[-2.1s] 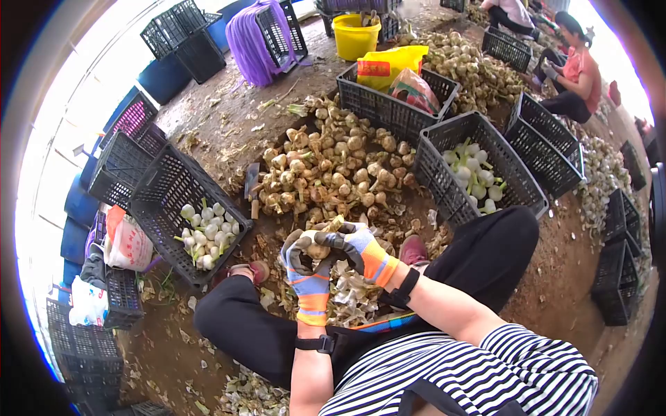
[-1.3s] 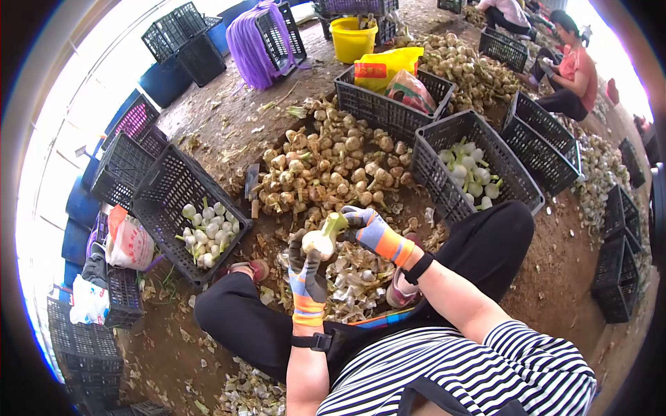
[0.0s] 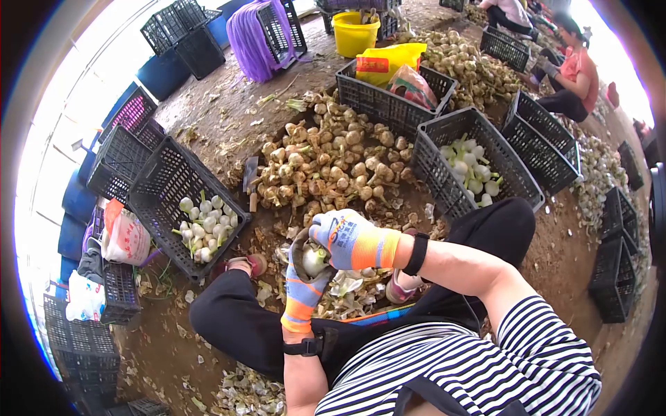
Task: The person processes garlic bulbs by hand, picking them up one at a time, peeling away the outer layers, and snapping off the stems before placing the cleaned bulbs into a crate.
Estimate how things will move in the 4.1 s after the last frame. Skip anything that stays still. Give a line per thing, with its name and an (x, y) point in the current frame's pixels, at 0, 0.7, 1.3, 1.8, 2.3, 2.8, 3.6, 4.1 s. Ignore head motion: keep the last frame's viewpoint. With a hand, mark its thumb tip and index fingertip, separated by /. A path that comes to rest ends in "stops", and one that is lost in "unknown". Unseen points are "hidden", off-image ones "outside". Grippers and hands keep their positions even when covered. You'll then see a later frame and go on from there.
garlic bulb: (313, 259) (285, 253) (492, 186) stops
garlic bulb: hidden hidden hidden (294, 227) (306, 243) (311, 245) stops
left hand: (337, 266)/(307, 232) (268, 249)/(274, 229) (271, 241)/(267, 237) (307, 232)/(283, 218) (312, 250)/(292, 231) (322, 249)/(303, 237) (325, 250)/(303, 229) (301, 249)/(299, 226)
right hand: (330, 251)/(322, 238) (355, 231)/(355, 225) (323, 242)/(314, 235) (306, 217)/(304, 212) (312, 237)/(305, 224) (320, 236)/(313, 222) (330, 233)/(322, 221) (333, 237)/(323, 226)

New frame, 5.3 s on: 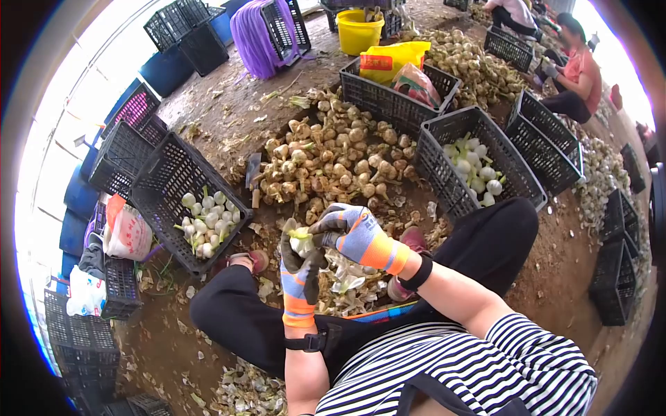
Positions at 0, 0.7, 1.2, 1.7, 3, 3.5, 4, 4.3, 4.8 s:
garlic bulb: (303, 244) (319, 241) (313, 248) (314, 251) hidden hidden hidden hidden hidden
garlic bulb: hidden hidden hidden hidden hidden hidden hidden (347, 206) (315, 228)
left hand: (309, 244)/(299, 227) (301, 250)/(305, 231) (321, 257)/(300, 226) (321, 263)/(292, 226) (210, 258)/(223, 247) (223, 250)/(234, 237) (241, 238)/(245, 232) (283, 224)/(285, 222) (331, 235)/(306, 220)
right hand: (317, 241)/(316, 233) (328, 222)/(325, 220) (325, 232)/(321, 224) (349, 192)/(346, 188) (323, 262)/(319, 249) (368, 217)/(374, 210) (351, 212)/(358, 208) (345, 210)/(347, 198) (319, 223)/(319, 209)

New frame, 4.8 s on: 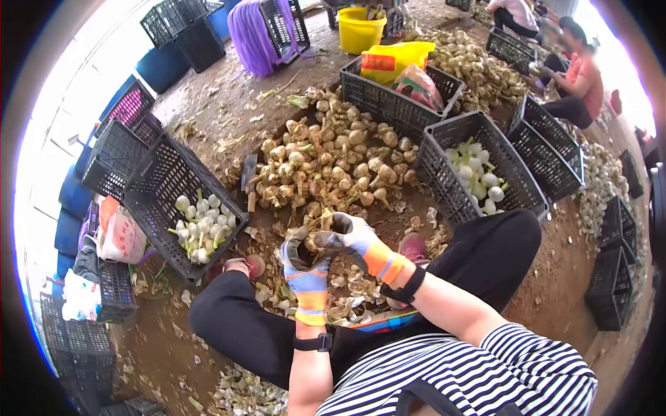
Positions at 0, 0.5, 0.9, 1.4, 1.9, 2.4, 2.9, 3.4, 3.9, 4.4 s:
garlic bulb: (315, 241) (314, 253) (302, 254) (313, 256) (325, 254) (324, 253) (315, 253) (317, 268) (308, 264) (308, 264)
left hand: (332, 249)/(306, 232) (333, 261)/(301, 243) (314, 260)/(284, 241) (333, 263)/(301, 245) (320, 261)/(313, 238) (319, 264)/(308, 236) (316, 267)/(299, 239) (330, 275)/(307, 248) (319, 270)/(299, 244) (325, 277)/(297, 244)
right hand: (321, 237)/(320, 221) (330, 251)/(318, 232) (343, 232)/(333, 213) (329, 252)/(316, 234) (348, 249)/(327, 232) (346, 245)/(331, 234) (347, 230)/(341, 219) (330, 261)/(319, 251) (319, 251)/(317, 243) (329, 259)/(316, 231)

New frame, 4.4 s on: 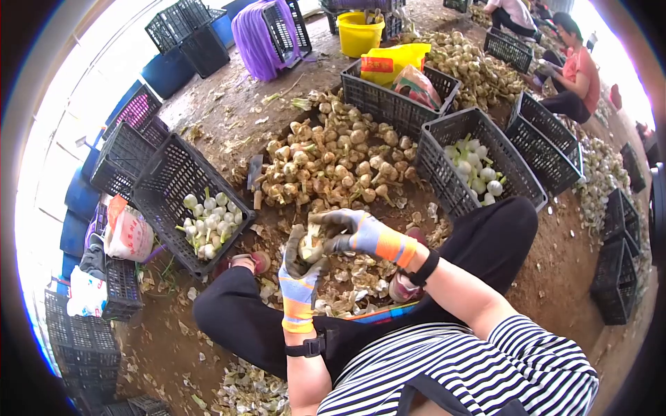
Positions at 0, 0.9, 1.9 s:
left hand: (326, 259)/(300, 229) (301, 241)/(297, 230) (314, 232)/(294, 215)
right hand: (330, 242)/(318, 217) (327, 215)/(325, 213) (315, 204)/(314, 206)

